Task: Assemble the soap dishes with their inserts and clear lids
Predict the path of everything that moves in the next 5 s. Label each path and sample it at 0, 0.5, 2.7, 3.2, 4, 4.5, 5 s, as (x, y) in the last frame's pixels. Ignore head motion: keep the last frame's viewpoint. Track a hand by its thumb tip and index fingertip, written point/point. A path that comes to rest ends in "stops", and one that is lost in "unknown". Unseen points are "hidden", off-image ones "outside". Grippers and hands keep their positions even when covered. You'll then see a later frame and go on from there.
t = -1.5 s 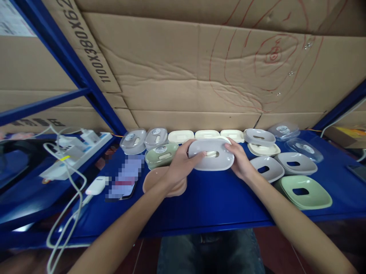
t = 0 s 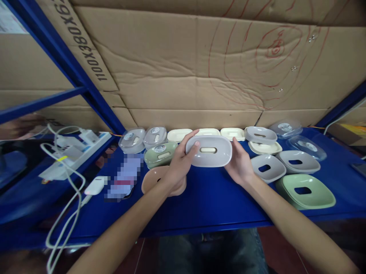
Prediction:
clear lid with sticker: (308, 147) (308, 147) (309, 141) (297, 141) (258, 139) (205, 154) (205, 156)
left hand: (199, 141)/(200, 131) (202, 143)/(201, 142) (197, 138)/(199, 139) (196, 138)/(198, 139) (196, 139)/(203, 139) (197, 141)/(206, 141) (210, 149)/(209, 143)
right hand: (230, 135)/(218, 140) (218, 145)/(215, 143) (301, 142)/(313, 142) unknown

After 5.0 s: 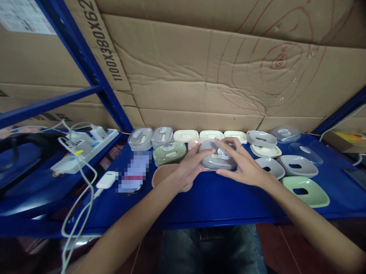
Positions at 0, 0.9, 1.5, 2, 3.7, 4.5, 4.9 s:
grey slotted soap dish: (217, 157) (240, 133) (230, 150) (228, 151) hidden (239, 152) (239, 152)
grey slotted soap dish: (262, 139) (262, 139) (262, 139) (262, 139) (213, 140) stops
cream soap dish insert: (266, 151) (266, 151) (266, 151) (266, 151) (266, 151) (260, 146) (245, 136)
clear lid with sticker: (218, 155) (240, 131) (230, 147) (229, 148) hidden (239, 148) (239, 148)
left hand: (219, 149)/(217, 143) (200, 134)/(200, 134) (205, 156)/(206, 147) (206, 155)/(206, 147) (205, 136)/(212, 135) (203, 137)/(208, 133) (204, 139)/(207, 138)
right hand: (217, 170)/(216, 139) (243, 128)/(249, 124) (233, 141)/(239, 137) (228, 144)/(235, 137) (224, 156)/(210, 148) (251, 148)/(265, 142) (239, 147)/(256, 122)

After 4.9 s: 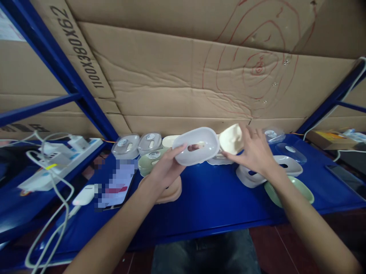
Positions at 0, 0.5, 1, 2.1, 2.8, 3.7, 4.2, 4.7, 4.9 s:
grey slotted soap dish: (196, 147) (198, 147) (202, 154) (196, 149) (196, 151) (198, 152) (193, 156) (199, 158) (198, 158)
cream soap dish insert: (232, 139) (200, 148) (202, 150) (195, 149) (194, 150) (197, 152) hidden hidden hidden
clear lid with sticker: (292, 152) (292, 152) (292, 152) (292, 152) (291, 149) (293, 136) (193, 153) (198, 156) (197, 156)
right hand: (227, 151)/(242, 126) (198, 165)/(211, 130) (208, 151)/(211, 138) (216, 143)/(218, 141) (284, 146)/(296, 142) (297, 133)/(291, 130) (196, 170)/(191, 143) (201, 168)/(196, 146) (201, 169)/(197, 147)

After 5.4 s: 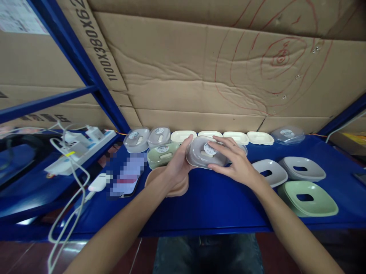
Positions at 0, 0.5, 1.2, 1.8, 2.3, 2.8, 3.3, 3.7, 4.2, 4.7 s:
grey slotted soap dish: (208, 153) (211, 148) (212, 144) (247, 130) (266, 147) (260, 151) stops
grey slotted soap dish: (270, 173) (270, 173) (270, 173) (270, 173) (270, 173) (270, 173) (270, 173) (270, 173) (270, 174) (251, 176)
clear lid with sticker: (208, 151) (212, 148) (213, 149) (247, 128) (265, 144) (260, 148) stops
left hand: (198, 136)/(206, 141) (208, 148)/(205, 139) (208, 156)/(200, 138) (175, 122)/(192, 130) (200, 142)/(202, 147) (205, 159)/(206, 151) (205, 159)/(206, 152) (204, 160)/(206, 151) (205, 160)/(206, 150) (203, 158)/(206, 150)
right hand: (209, 167)/(206, 143) (222, 141)/(218, 137) (224, 152)/(225, 133) (265, 121)/(264, 120) (271, 133)/(273, 140) (267, 141)/(269, 145) unknown

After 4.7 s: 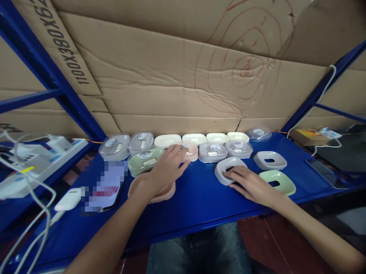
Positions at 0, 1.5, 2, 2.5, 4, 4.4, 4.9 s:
grey slotted soap dish: (230, 170) (190, 149) (192, 150) (191, 146) (191, 149) stops
cream soap dish insert: (237, 137) (236, 136) (237, 136) (246, 120) (191, 149) stops
left hand: (188, 160)/(191, 152) (189, 149)/(188, 149) (190, 149)/(190, 149) (188, 145)/(187, 143) (189, 146)/(187, 139) (182, 142)/(183, 137) (179, 141)/(183, 139)
right hand: (232, 184)/(222, 175) (231, 138)/(241, 133) (233, 136)/(246, 133) (250, 118)/(251, 115) (196, 151)/(202, 146) (239, 124)/(244, 121) (252, 138)/(261, 128)

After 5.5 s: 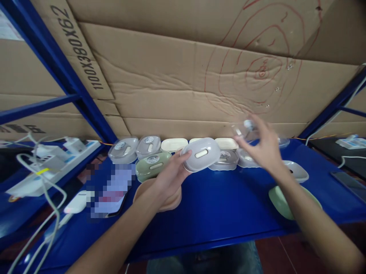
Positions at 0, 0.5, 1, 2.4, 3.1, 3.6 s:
grey slotted soap dish: (201, 154) (206, 156) (206, 155) (206, 155) (206, 157) (208, 159)
clear lid with sticker: (246, 130) (209, 153) (210, 154) (209, 155) (207, 157) (209, 159)
left hand: (196, 150)/(199, 143) (200, 149)/(206, 145) (199, 151)/(203, 145) (200, 154)/(205, 145) (205, 163)/(199, 147) (208, 163)/(203, 149)
right hand: (234, 138)/(246, 117) (201, 168)/(215, 139) (200, 170)/(218, 138) (198, 173)/(217, 140) (214, 154)/(215, 144) (217, 160)/(219, 147)

